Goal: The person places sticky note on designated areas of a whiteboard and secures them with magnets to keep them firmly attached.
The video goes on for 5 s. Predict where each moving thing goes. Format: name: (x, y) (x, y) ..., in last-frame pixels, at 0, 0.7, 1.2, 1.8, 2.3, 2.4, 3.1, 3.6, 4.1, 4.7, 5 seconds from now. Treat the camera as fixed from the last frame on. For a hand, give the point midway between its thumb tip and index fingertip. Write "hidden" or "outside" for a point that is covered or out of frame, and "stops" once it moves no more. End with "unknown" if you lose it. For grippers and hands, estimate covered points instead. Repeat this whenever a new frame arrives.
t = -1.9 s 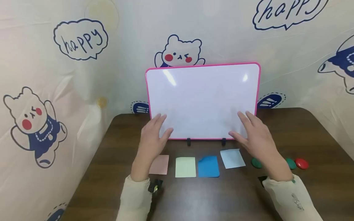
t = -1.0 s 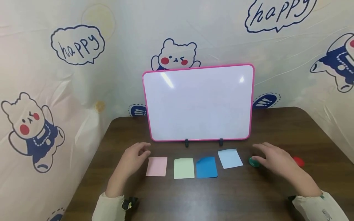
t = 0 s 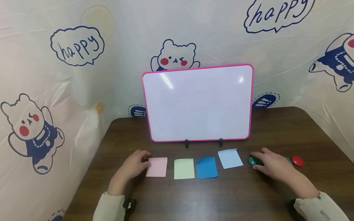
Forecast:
pink sticky note: (157, 167) (158, 168) (160, 165) (161, 161) (161, 158) (161, 158) (164, 152) (163, 148) (162, 148) (162, 143) (163, 140)
green round magnet: (253, 161) (254, 162) (254, 160) (254, 158) (252, 156) (252, 157) (250, 152) (249, 149) (246, 144) (244, 141) (241, 137)
left hand: (145, 160) (146, 162) (147, 158) (148, 153) (148, 151) (148, 150) (151, 145) (150, 140) (149, 140) (148, 135) (150, 132)
right hand: (247, 163) (248, 165) (248, 163) (247, 161) (246, 159) (245, 159) (243, 155) (243, 151) (241, 146) (238, 144) (235, 141)

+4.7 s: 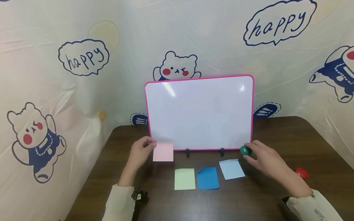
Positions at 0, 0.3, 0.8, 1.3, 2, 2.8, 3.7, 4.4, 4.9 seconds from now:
pink sticky note: (163, 152) (165, 149) (166, 142) (165, 134) (163, 126) (162, 116) (159, 108) (157, 103) (157, 104)
green round magnet: (246, 150) (242, 146) (240, 143) (238, 141) (236, 137) (225, 127) (222, 125) stops
left hand: (150, 143) (151, 140) (152, 134) (149, 126) (148, 119) (146, 109) (144, 100) (141, 94) (142, 95)
right hand: (240, 153) (237, 150) (234, 146) (233, 144) (231, 140) (220, 131) (217, 129) stops

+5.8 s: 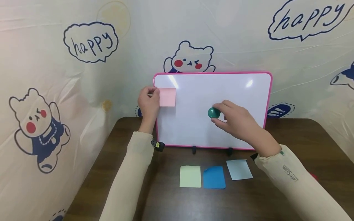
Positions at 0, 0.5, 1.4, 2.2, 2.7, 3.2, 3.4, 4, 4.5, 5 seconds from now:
green round magnet: (213, 113) (202, 111) (184, 102) (169, 90) stops
left hand: (151, 89) (151, 88) (150, 87) (150, 86) (150, 87) (151, 86) (150, 87) (148, 94) (153, 114) (155, 132)
right hand: (208, 117) (196, 115) (178, 105) (162, 92) (160, 91) (159, 91) (160, 91) (173, 95) (192, 113) (218, 138)

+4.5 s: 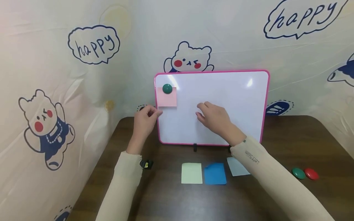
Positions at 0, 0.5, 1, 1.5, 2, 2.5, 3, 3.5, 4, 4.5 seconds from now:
light green sticky note: (192, 173) (192, 173) (192, 173) (192, 173) (192, 173) (194, 168) (193, 167) stops
blue round magnet: (282, 171) (282, 171) (282, 171) (282, 171) (284, 169) (284, 169) (284, 168) (282, 165) (279, 159) (278, 156)
left hand: (154, 112) (157, 131) (174, 154) (182, 164) (180, 164) (182, 159) stops
right hand: (191, 112) (218, 135) (255, 153) (273, 166) (275, 170) (277, 171) (277, 168) (274, 167) (272, 161) (270, 156)

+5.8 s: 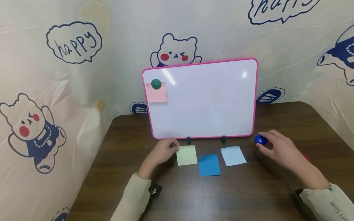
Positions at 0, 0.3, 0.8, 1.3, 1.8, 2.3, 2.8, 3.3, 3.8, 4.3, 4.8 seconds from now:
light green sticky note: (186, 155) (187, 155) (188, 154) (189, 151) (188, 144) (188, 133) (187, 116) (181, 104) (182, 99) (179, 95) (179, 94)
blue round magnet: (261, 140) (261, 139) (262, 139) (260, 136) (254, 132) (249, 126) (246, 121) (238, 113) (228, 106) (209, 96) (189, 92)
left hand: (173, 148) (174, 147) (175, 147) (175, 144) (175, 136) (174, 126) (172, 110) (168, 97) (166, 89) (163, 86) (162, 86)
right hand: (254, 142) (254, 142) (255, 140) (253, 138) (249, 136) (244, 130) (241, 126) (233, 115) (222, 107) (203, 99) (182, 94)

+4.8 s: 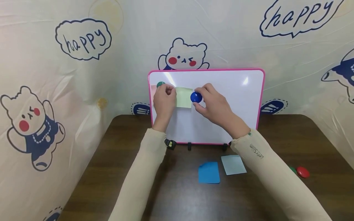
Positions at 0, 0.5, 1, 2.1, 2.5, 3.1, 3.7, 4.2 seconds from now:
blue round magnet: (196, 97) (186, 94) (185, 91) (181, 88) stops
left hand: (168, 88) (166, 88) (167, 86) (167, 87) (167, 87) (165, 88) (176, 105) (185, 136)
right hand: (189, 98) (180, 94) (179, 92) (175, 88) (175, 88) (176, 88) (192, 94) (216, 119)

